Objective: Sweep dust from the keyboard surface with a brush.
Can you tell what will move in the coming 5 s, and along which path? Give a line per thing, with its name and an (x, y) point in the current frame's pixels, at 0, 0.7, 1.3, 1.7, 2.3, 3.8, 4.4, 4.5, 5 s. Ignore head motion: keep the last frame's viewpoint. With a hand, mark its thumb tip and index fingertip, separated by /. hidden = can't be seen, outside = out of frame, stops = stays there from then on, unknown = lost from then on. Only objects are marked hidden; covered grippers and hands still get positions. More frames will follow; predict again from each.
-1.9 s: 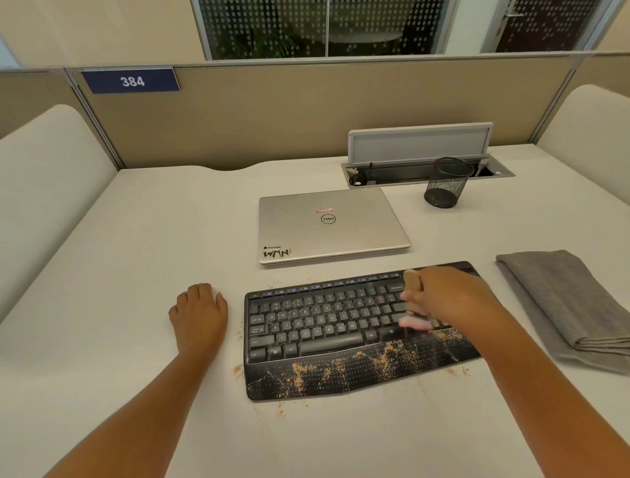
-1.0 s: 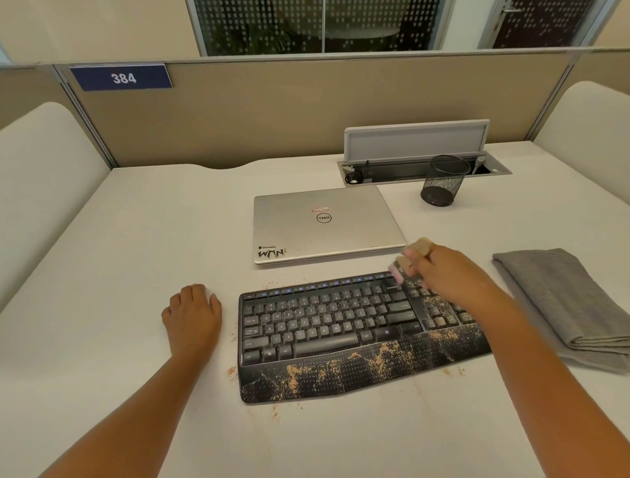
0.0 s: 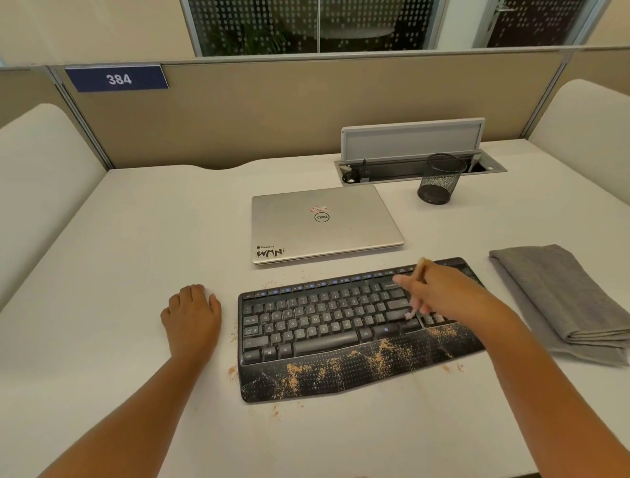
wooden-handled brush with pink bristles: (416, 288) (368, 303) (369, 321) (406, 297) (352, 300) (246, 347) (254, 368) (288, 365) (306, 376)
right hand: (387, 275)/(401, 294) (346, 289)/(364, 305) (349, 298)/(364, 321) (388, 277)/(404, 302) (340, 295)/(355, 319) (226, 348)/(245, 349) (250, 357)/(257, 368) (280, 348)/(289, 367) (297, 354)/(309, 375)

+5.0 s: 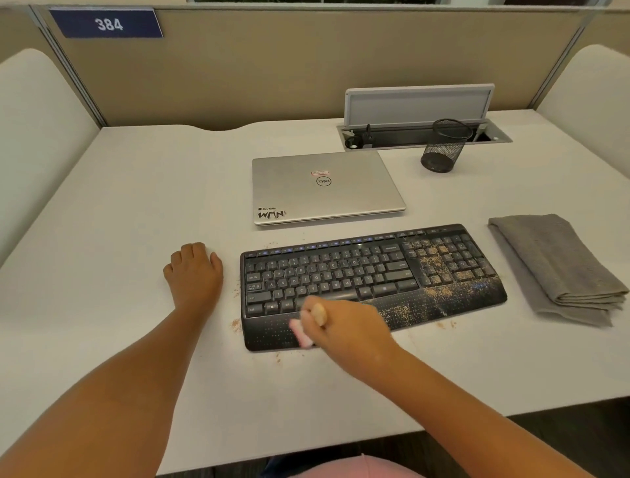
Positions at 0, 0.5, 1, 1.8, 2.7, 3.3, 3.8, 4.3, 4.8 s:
wooden-handled brush with pink bristles: (309, 324) (355, 319) (336, 310) (437, 302) (370, 296) (361, 302) (323, 312) (347, 306) (356, 301)
right hand: (300, 304)/(311, 324) (351, 308)/(348, 320) (336, 287)/(338, 308) (445, 275)/(438, 309) (362, 281)/(360, 300) (350, 298)/(355, 307) (310, 308)/(306, 310) (341, 278)/(349, 304) (356, 278)/(359, 294)

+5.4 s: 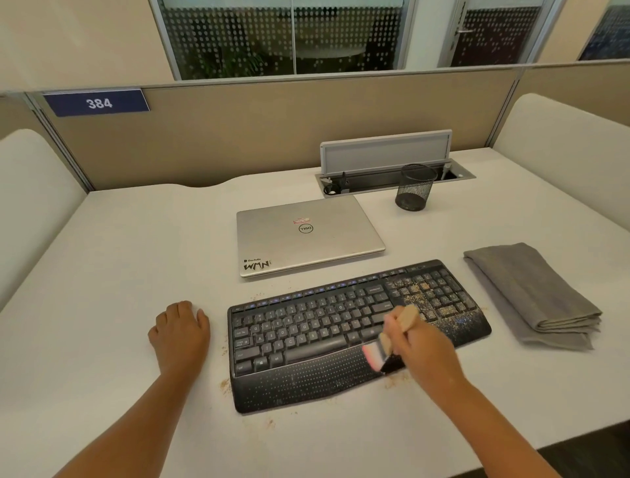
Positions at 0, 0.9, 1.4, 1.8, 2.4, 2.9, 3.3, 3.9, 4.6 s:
wooden-handled brush with pink bristles: (390, 339) (432, 322) (410, 315) (408, 281) (407, 276) (397, 268) (394, 281) (374, 274) (371, 272)
left hand: (195, 316)/(187, 316) (193, 319)/(185, 316) (195, 316)/(187, 317) (200, 313)/(185, 300) (202, 307)/(183, 289) stops
right hand: (387, 316)/(390, 338) (430, 302)/(426, 322) (405, 306)/(401, 313) (412, 264)/(406, 269) (406, 251)/(405, 270) (397, 250)/(393, 262) (390, 255)/(391, 275) (368, 256)/(370, 272) (362, 250)/(366, 268)

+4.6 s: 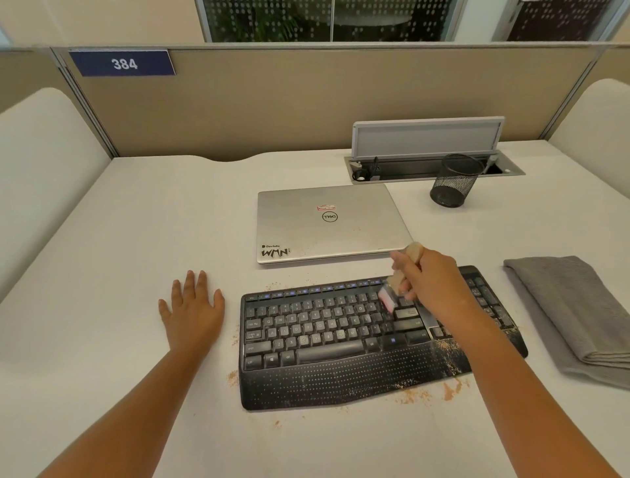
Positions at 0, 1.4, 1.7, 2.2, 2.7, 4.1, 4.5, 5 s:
wooden-handled brush with pink bristles: (400, 277) (251, 295) (243, 290) (265, 288) (274, 312) (325, 289) (291, 302) (347, 283)
right hand: (393, 252)/(394, 270) (240, 275)/(247, 289) (224, 276)/(242, 288) (255, 278)/(267, 292) (265, 286)/(274, 309) (315, 286)/(317, 295) (287, 298)/(286, 302) (352, 280)/(349, 282)

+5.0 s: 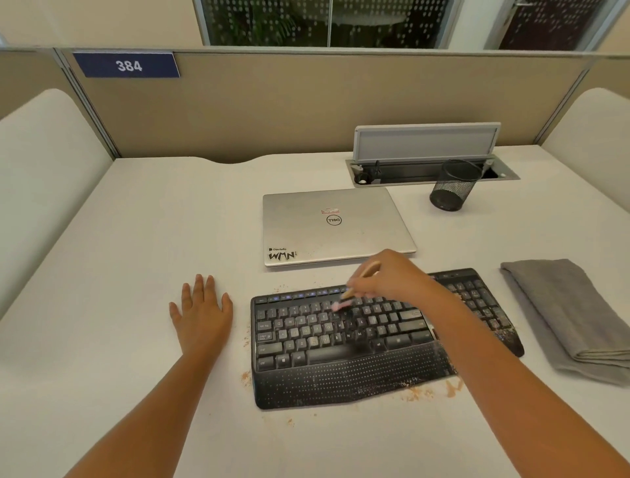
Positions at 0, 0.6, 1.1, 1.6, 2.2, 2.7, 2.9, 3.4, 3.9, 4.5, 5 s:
wooden-handled brush with pink bristles: (355, 287) (276, 290) (288, 283) (415, 267) (428, 273) (448, 305) (443, 283) (439, 295) (444, 309) (446, 314) (452, 308)
right hand: (361, 284)/(358, 286) (282, 286)/(283, 289) (287, 282)/(288, 284) (404, 255)/(410, 256) (425, 270)/(433, 276) (438, 297)/(443, 306) (437, 276)/(440, 282) (431, 287)/(435, 295) (432, 298)/(435, 302) (438, 302)/(438, 306) (439, 299)/(440, 304)

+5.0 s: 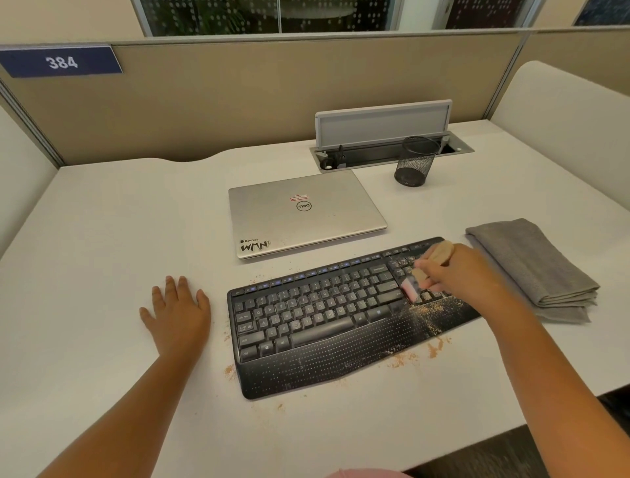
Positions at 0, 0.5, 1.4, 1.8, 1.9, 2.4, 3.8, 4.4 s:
wooden-handled brush with pink bristles: (424, 272) (406, 278) (421, 282) (426, 278) (423, 282) (418, 278) (414, 292) (401, 281)
right hand: (412, 265)/(413, 269) (399, 266)/(397, 271) (413, 269)/(415, 274) (416, 267)/(413, 271) (411, 274)/(409, 280) (411, 266)/(408, 268) (410, 275)/(406, 290) (393, 275)/(392, 281)

